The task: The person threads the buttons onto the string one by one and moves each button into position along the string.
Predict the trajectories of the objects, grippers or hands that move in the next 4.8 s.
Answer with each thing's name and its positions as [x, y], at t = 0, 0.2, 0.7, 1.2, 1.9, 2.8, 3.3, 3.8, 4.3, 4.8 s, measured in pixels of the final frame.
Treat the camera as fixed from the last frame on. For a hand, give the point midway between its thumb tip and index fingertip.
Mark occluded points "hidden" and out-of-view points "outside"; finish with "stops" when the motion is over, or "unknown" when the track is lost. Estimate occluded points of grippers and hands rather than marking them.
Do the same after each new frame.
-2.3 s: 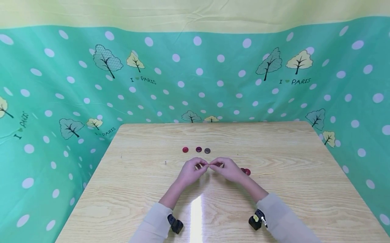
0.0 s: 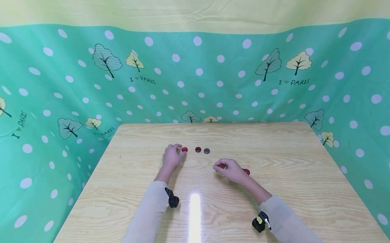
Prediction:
bright red button: [185, 149] [185, 149] [184, 149] [184, 150] [189, 154] [200, 157] [206, 161] [208, 162] stops
left hand: [181, 150] [181, 150] [182, 150] [181, 152] [188, 156] [199, 159] [205, 163] [207, 165] stops

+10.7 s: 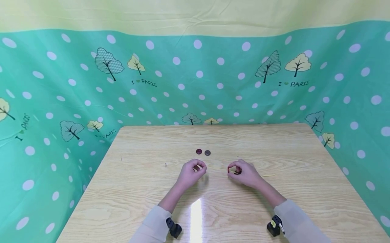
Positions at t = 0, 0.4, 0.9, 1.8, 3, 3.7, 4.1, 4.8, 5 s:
bright red button: [229, 170] [231, 171] [234, 171] [235, 173] [234, 176] [234, 176] [234, 176] hidden hidden
thin pale yellow string: [222, 169] [224, 170] [225, 170] [225, 170] [224, 169] [221, 165] [218, 164] [213, 166] [213, 166]
right hand: [227, 173] [229, 174] [232, 174] [233, 174] [233, 171] [225, 167] [218, 167] [210, 168] [210, 168]

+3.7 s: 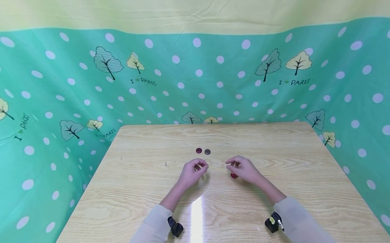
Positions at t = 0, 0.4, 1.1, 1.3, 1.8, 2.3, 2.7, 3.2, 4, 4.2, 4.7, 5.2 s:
thin pale yellow string: [221, 165] [218, 164] [213, 165] [213, 165] [213, 166] [213, 167] [213, 167] [215, 169] stops
left hand: [206, 168] [206, 168] [208, 168] [209, 168] [209, 169] [208, 168] [207, 169] [200, 163] [194, 152] [195, 151] stops
right hand: [225, 167] [218, 166] [210, 167] [209, 168] [209, 169] stops

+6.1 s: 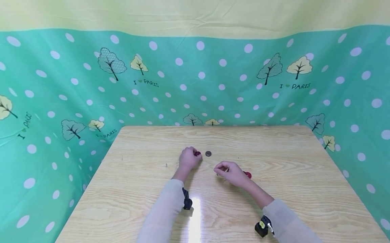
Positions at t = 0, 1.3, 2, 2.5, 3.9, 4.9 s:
dark maroon button: [197, 154] [200, 155] [204, 156] [208, 158] [214, 165] [213, 165]
left hand: [196, 155] [199, 157] [204, 159] [207, 161] [213, 167] [212, 167]

